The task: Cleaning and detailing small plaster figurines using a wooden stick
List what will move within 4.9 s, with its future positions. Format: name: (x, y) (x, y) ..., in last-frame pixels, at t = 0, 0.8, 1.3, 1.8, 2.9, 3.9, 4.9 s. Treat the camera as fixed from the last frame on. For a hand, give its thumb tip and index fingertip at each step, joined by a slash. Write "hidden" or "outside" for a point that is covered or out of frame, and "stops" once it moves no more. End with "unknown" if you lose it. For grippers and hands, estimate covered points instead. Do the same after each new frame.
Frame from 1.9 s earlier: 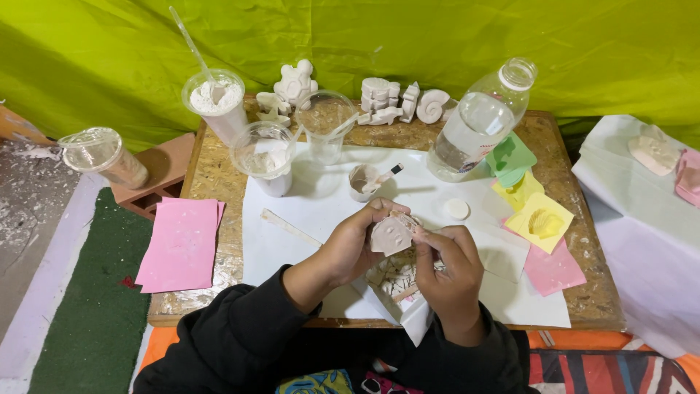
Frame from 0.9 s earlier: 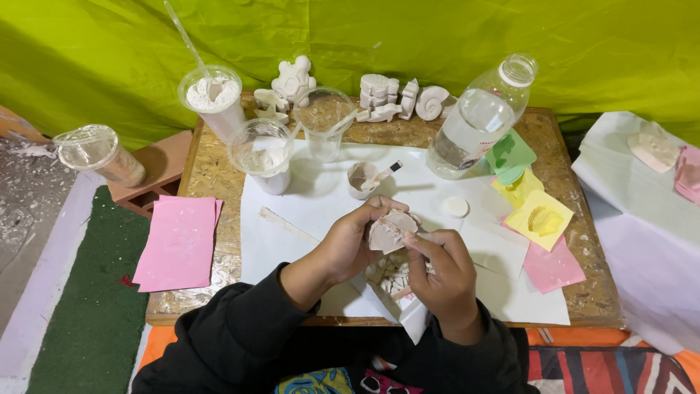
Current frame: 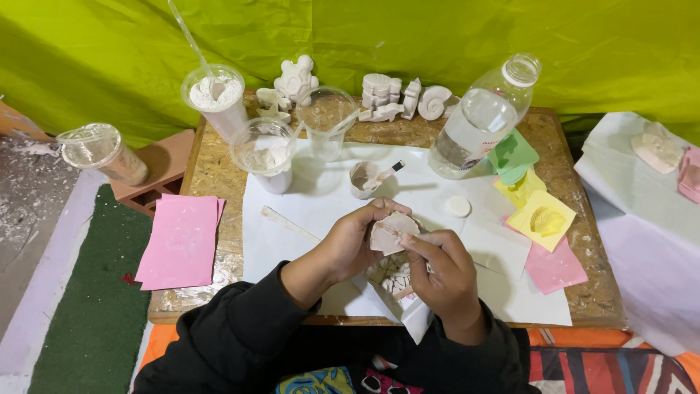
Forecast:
small plaster-coated wooden stick: (401, 236) (395, 249) (391, 253) (398, 252) (405, 235) (408, 230) (404, 236)
right hand: (409, 237)/(405, 239) (401, 248)/(403, 254) (402, 251)/(405, 258) (407, 254)/(406, 253) (411, 237)/(412, 241) stops

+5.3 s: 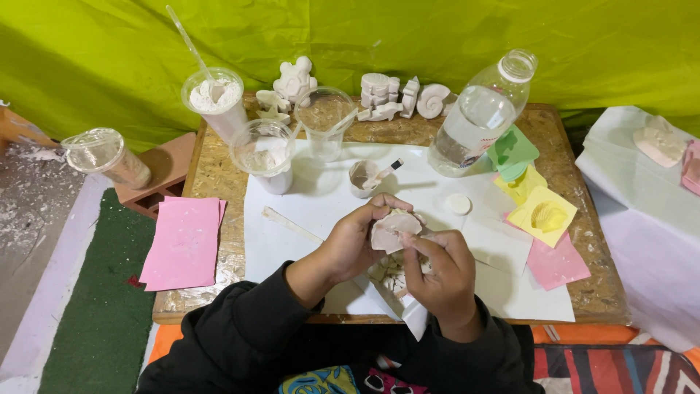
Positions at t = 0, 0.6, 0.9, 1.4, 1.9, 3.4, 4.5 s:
small white plaster figurine: (394, 231) (395, 231) (395, 231) (394, 227) (378, 212) (375, 210) (386, 219)
small plaster-coated wooden stick: (399, 233) (398, 234) (397, 237) (395, 241) (385, 239) (389, 233) (406, 228)
left hand: (385, 212)/(409, 208) (387, 211)/(410, 208) (386, 210)/(410, 208) (384, 209)/(410, 204) (361, 198)/(389, 181) (357, 189)/(376, 184) (376, 195)/(400, 192)
right hand: (411, 238)/(410, 242) (411, 236)/(407, 239) (411, 240)/(405, 240) (406, 242)/(405, 244) (395, 243)/(396, 246) (400, 237)/(404, 240) (414, 231)/(418, 235)

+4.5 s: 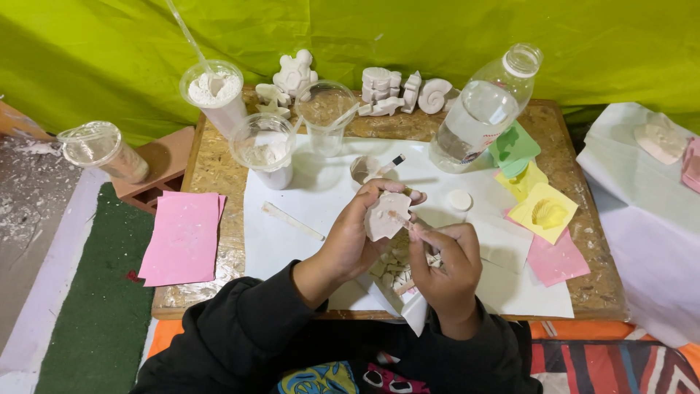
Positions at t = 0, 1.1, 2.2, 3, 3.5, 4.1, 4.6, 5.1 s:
small plaster-coated wooden stick: (408, 224) (414, 220) (419, 219) (416, 223) (434, 234) (414, 268) (400, 280) (410, 237)
left hand: (377, 191)/(402, 188) (390, 194)/(412, 194) (394, 198)/(416, 201) (396, 200)/(422, 202) (404, 225)/(428, 212) (385, 190)/(411, 186) (391, 197)/(417, 194) (383, 185)/(411, 178)
right hand: (416, 227)/(420, 232) (425, 223)/(427, 227) (428, 219)/(428, 224) (426, 225)/(426, 229) (435, 236)/(441, 222) (391, 267)/(398, 213) (371, 288)/(369, 240) (414, 245)/(419, 232)

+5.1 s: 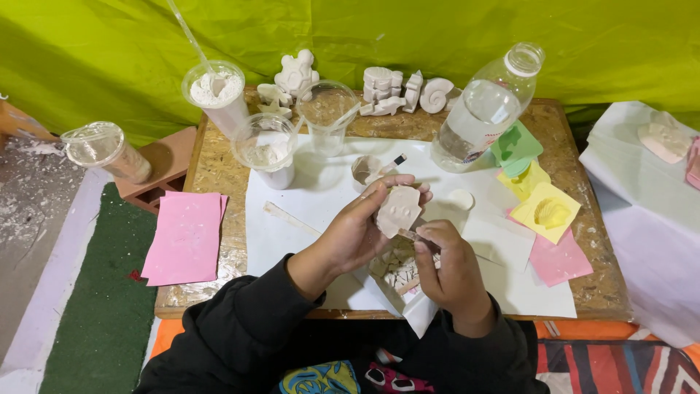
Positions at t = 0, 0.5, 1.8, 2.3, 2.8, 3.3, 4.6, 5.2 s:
small white plaster figurine: (398, 210) (391, 207) (396, 215) (398, 223) (397, 225) (399, 232) (390, 211) (398, 223)
small plaster-coated wooden stick: (413, 236) (393, 238) (408, 234) (421, 225) (416, 228) (422, 231) (404, 229) (415, 227)
left hand: (386, 184)/(414, 177) (380, 193)/(406, 176) (392, 196)/(420, 186) (396, 201)/(422, 190) (400, 204)/(429, 197) (406, 209)/(433, 215) (375, 181)/(409, 183) (386, 189)/(424, 195)
right hand: (417, 245)/(422, 231) (401, 245)/(409, 245) (416, 242)/(422, 245) (427, 229)/(433, 240) (423, 238)/(429, 241) (430, 240)/(434, 244) (416, 245)/(414, 244) (426, 242)/(426, 239)

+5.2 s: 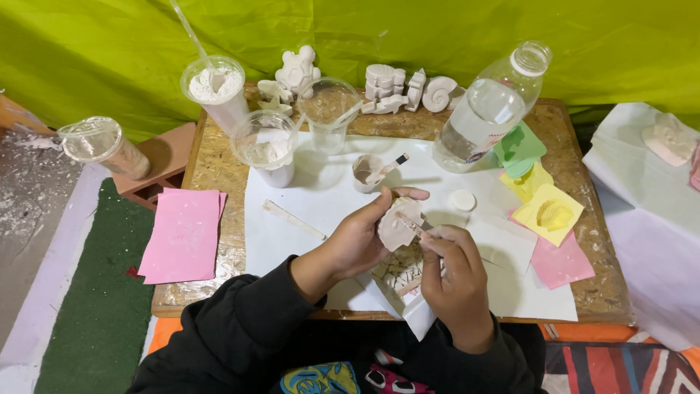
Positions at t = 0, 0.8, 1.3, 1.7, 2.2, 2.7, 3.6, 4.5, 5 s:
small plaster-coated wooden stick: (417, 228) (418, 227) (407, 235) (401, 237) (416, 228) (429, 230) (398, 241) stops
left hand: (388, 188)/(426, 195) (398, 194)/(437, 203) (393, 190)/(432, 198) (394, 191)/(433, 199) (399, 195)/(436, 204) (401, 197)/(437, 208) (383, 180)/(421, 185) stops
right hand: (428, 243)/(428, 240) (430, 241)/(427, 236) (423, 249)/(416, 242) (423, 251)/(410, 241) (428, 244)/(423, 239) (443, 241)/(436, 237) (417, 252)/(409, 249) stops

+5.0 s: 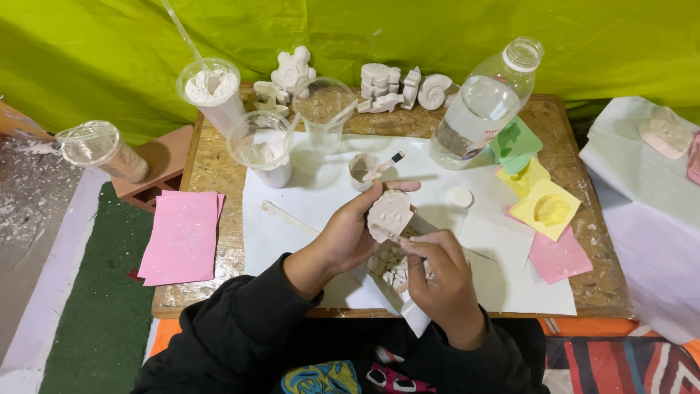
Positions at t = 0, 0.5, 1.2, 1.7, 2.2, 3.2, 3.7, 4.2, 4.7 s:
small white plaster figurine: (389, 216) (392, 222) (395, 227) (396, 228) (385, 210) (399, 237) (392, 219) (397, 226) (401, 225)
small plaster-coated wooden stick: (396, 238) (407, 231) (420, 226) (398, 242) (416, 260) hidden hidden hidden hidden
left hand: (380, 181)/(416, 186) (388, 186)/(426, 195) (394, 191)/(431, 204) (394, 192)/(431, 206) (375, 179)/(409, 178) (405, 210)/(439, 217) (384, 191)/(422, 191) (389, 197)/(427, 194) (397, 204)/(425, 185)
right hand: (413, 249)/(406, 243) (424, 244)/(418, 237) (438, 239)/(432, 235) (423, 252)/(408, 247) (414, 258)/(414, 244) (411, 263)/(406, 221) (408, 251)/(432, 247) (395, 285)/(388, 255) (382, 263)/(410, 214)

